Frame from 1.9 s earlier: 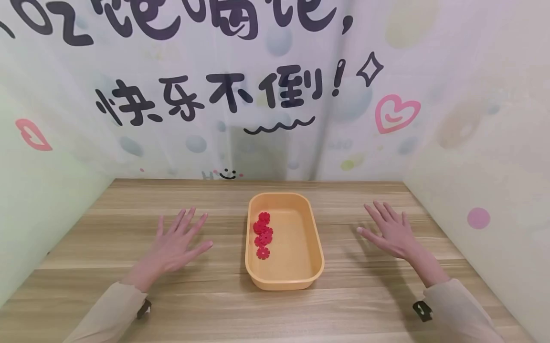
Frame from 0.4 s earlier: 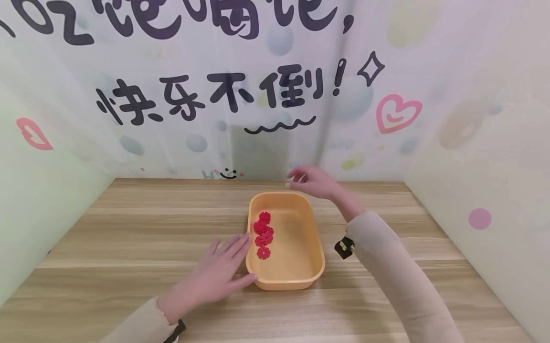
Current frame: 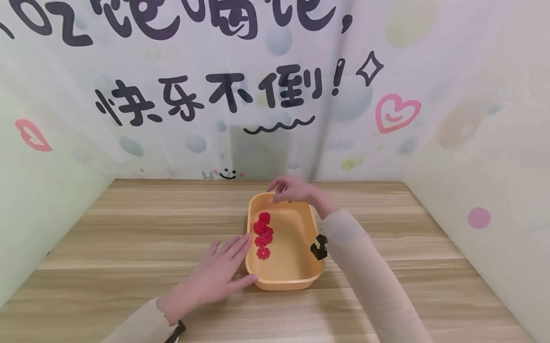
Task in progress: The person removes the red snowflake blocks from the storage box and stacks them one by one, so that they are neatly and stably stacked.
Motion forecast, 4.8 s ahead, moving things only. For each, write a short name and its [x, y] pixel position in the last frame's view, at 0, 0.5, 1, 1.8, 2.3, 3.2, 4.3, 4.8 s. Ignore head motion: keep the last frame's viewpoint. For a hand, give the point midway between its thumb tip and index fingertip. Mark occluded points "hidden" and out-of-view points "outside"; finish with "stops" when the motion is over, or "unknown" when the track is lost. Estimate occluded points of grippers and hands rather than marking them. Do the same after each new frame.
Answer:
red snowflake block: hidden hidden [259, 227] [260, 227] [263, 217] [291, 215] [335, 226] [343, 238]
right hand: [269, 197] [265, 215] [260, 225] [260, 228] [263, 218] [291, 216] [335, 228] [343, 240]

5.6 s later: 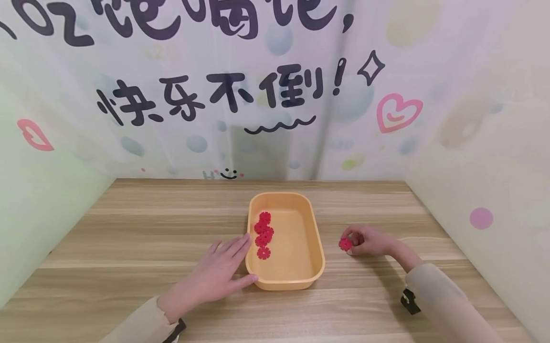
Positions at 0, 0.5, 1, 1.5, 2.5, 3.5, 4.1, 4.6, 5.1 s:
right hand: [344, 247] [344, 240] [326, 208] [295, 199] [259, 213] [260, 229] stops

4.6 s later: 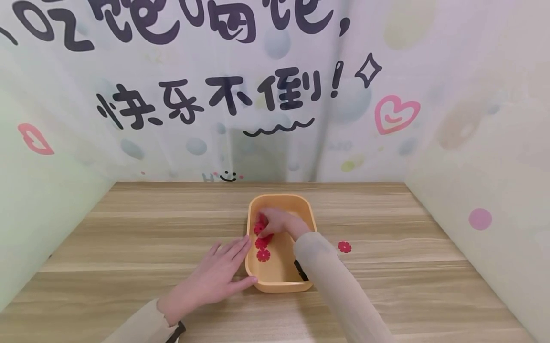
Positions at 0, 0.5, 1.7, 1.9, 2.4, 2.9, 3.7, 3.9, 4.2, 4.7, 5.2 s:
red snowflake block: [260, 229] [259, 232] [260, 230] [260, 229] [266, 215] [282, 212] [314, 225] [323, 228] [336, 233] [347, 241] [346, 244]
right hand: [258, 231] [259, 234] [259, 235] [260, 233] [264, 216] [279, 216] [311, 228] [320, 230] [332, 235] [343, 244] [342, 247]

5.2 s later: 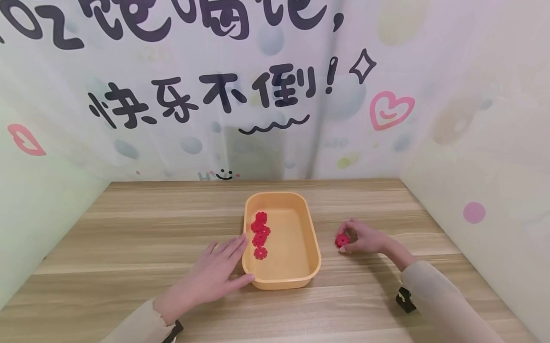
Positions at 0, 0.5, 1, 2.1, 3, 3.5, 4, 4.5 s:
right hand: [338, 244] [338, 244] [338, 244] [337, 244] [340, 232] [338, 243] stops

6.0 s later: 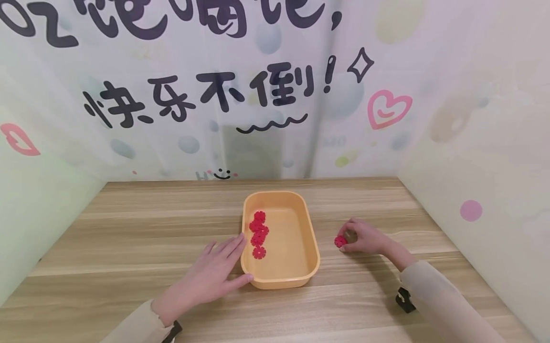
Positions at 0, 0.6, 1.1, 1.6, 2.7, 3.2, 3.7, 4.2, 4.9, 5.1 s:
right hand: [339, 244] [337, 232] [319, 204] [285, 192] [256, 224] [254, 228] [252, 230] stops

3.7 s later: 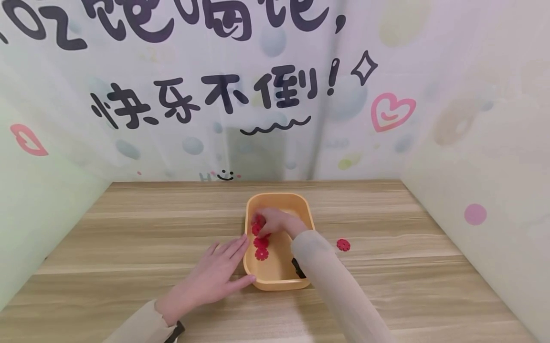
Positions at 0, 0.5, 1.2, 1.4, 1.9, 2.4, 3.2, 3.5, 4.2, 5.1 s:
red snowflake block: [257, 229] [257, 229] [259, 231] [259, 229] [259, 222] [278, 207] [323, 222] [336, 231] [345, 242] [344, 242]
right hand: [255, 231] [255, 232] [257, 233] [257, 234] [258, 225] [277, 211] [321, 225] [334, 233] [343, 243] [341, 245]

